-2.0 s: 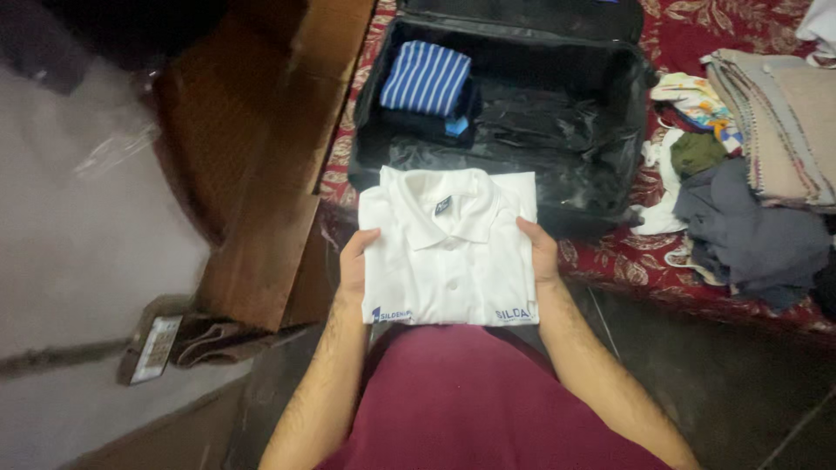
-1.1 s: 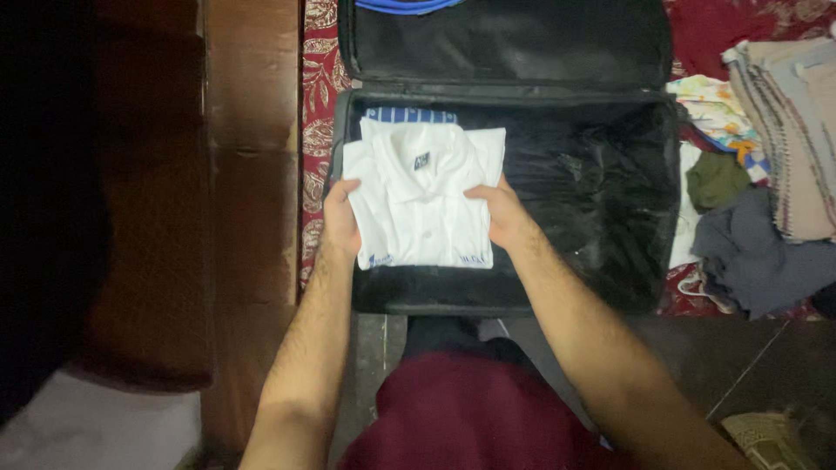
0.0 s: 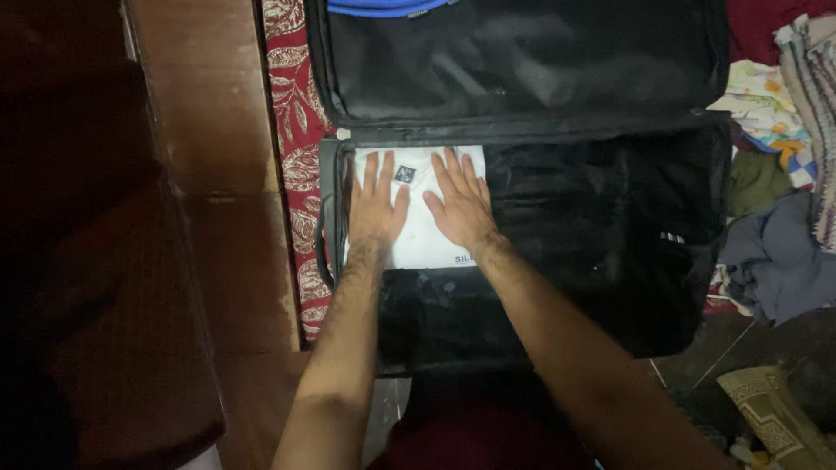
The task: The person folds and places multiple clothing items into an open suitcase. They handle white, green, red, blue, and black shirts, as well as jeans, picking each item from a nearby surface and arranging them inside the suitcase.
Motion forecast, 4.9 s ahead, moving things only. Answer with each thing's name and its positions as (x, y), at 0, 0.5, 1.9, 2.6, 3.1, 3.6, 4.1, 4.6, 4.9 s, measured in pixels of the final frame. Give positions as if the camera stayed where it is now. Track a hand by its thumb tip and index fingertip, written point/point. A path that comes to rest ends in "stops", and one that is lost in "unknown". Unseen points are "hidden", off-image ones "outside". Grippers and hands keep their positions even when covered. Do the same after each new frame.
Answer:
left hand: (406, 188)/(387, 151) (422, 213)/(399, 172) (505, 322)/(487, 265) outside outside outside outside outside outside
right hand: (425, 195)/(436, 156) (431, 206)/(441, 161) (615, 359)/(640, 326) outside outside outside outside outside outside

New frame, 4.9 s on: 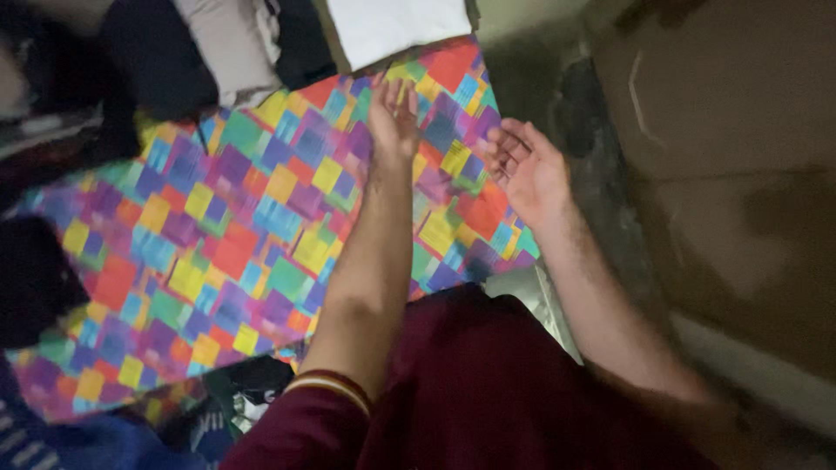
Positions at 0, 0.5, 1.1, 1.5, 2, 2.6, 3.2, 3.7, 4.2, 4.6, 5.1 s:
plain white T-shirt: (398, 26) (393, 32) outside (562, 80) (828, 429) outside outside outside outside outside outside
left hand: (380, 85)/(382, 75) (388, 37)/(399, 47) (430, 31)/(432, 4) (503, 188)/(508, 163) (684, 261)/(789, 286) outside outside outside outside outside outside
right hand: (530, 128)/(508, 128) (495, 89)/(473, 91) (471, 49)/(446, 46) (596, 79)/(555, 52) outside outside outside outside outside outside outside

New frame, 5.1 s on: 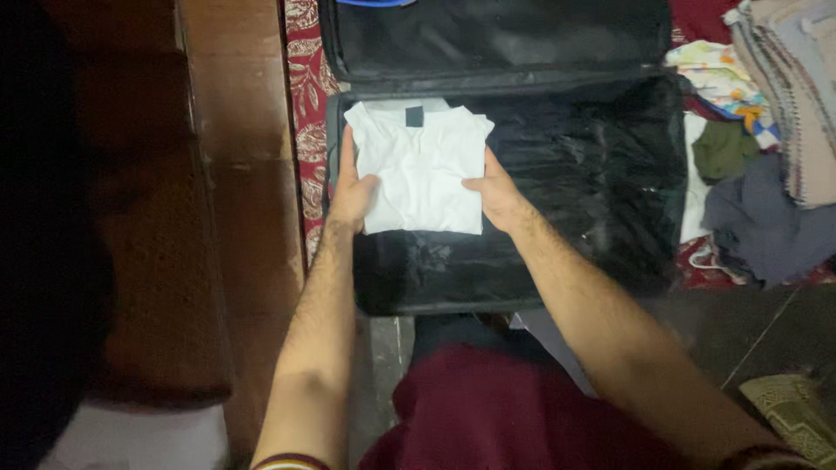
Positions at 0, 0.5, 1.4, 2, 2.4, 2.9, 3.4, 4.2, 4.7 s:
left hand: (376, 185)/(349, 131) (380, 164)/(361, 121) (437, 183)/(426, 146) (474, 205)/(466, 159) (743, 383)/(734, 358) outside outside outside outside
right hand: (464, 185)/(467, 140) (455, 165)/(477, 115) (462, 211)/(465, 164) (575, 308)/(616, 271) outside outside outside outside outside

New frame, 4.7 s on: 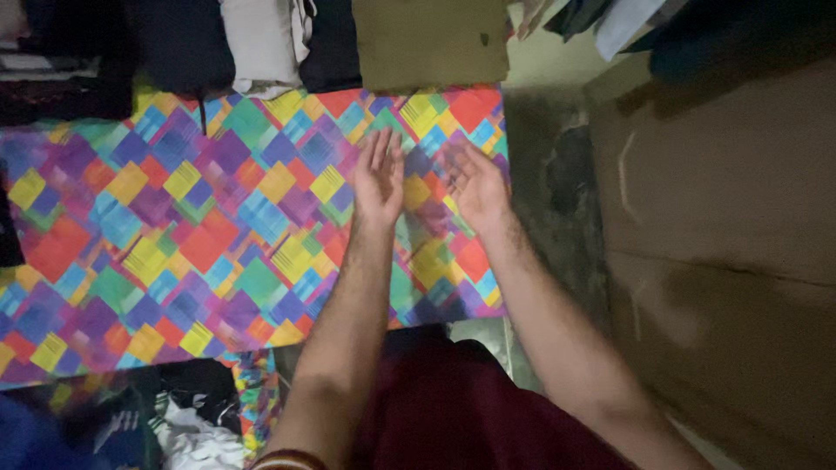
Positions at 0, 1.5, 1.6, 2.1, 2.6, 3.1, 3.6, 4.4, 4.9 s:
olive green T-shirt: (431, 39) (647, 243) (649, 320) outside outside outside outside outside outside
left hand: (367, 143)/(378, 131) (498, 235)/(546, 190) (546, 279)/(590, 257) outside outside outside outside outside outside
right hand: (471, 150)/(459, 142) (748, 309)/(736, 270) (766, 427)/(758, 384) outside outside outside outside outside outside

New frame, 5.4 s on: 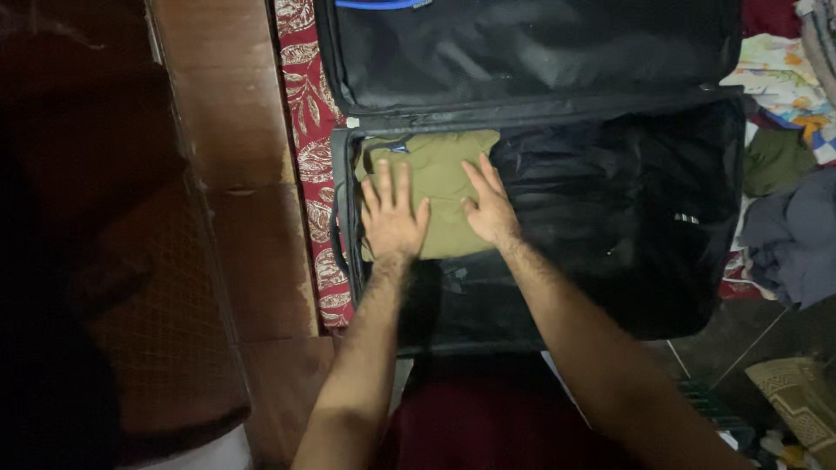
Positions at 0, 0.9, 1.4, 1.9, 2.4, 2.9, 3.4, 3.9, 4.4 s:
left hand: (430, 201)/(404, 159) (409, 142)/(389, 120) (441, 239)/(440, 197) (443, 235)/(437, 192) (472, 244)/(481, 214) (716, 405)/(750, 395) outside outside outside
right hand: (465, 202)/(466, 161) (468, 239)/(468, 189) (443, 241)/(443, 171) (445, 238)/(440, 167) (515, 282)/(532, 245) outside outside outside outside

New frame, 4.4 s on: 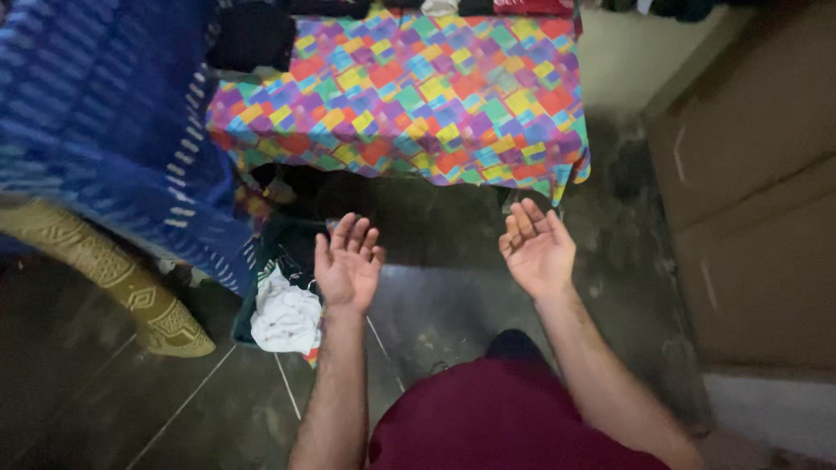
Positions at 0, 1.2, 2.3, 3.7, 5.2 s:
red polo shirt with white lettering: (533, 7) (533, 7) outside (822, 248) outside
left hand: (318, 235)/(349, 218) (519, 38)/(523, 43) outside (785, 105)/outside outside
right hand: (552, 213)/(529, 204) (604, 28)/(589, 28) (610, 8)/(596, 5) outside outside

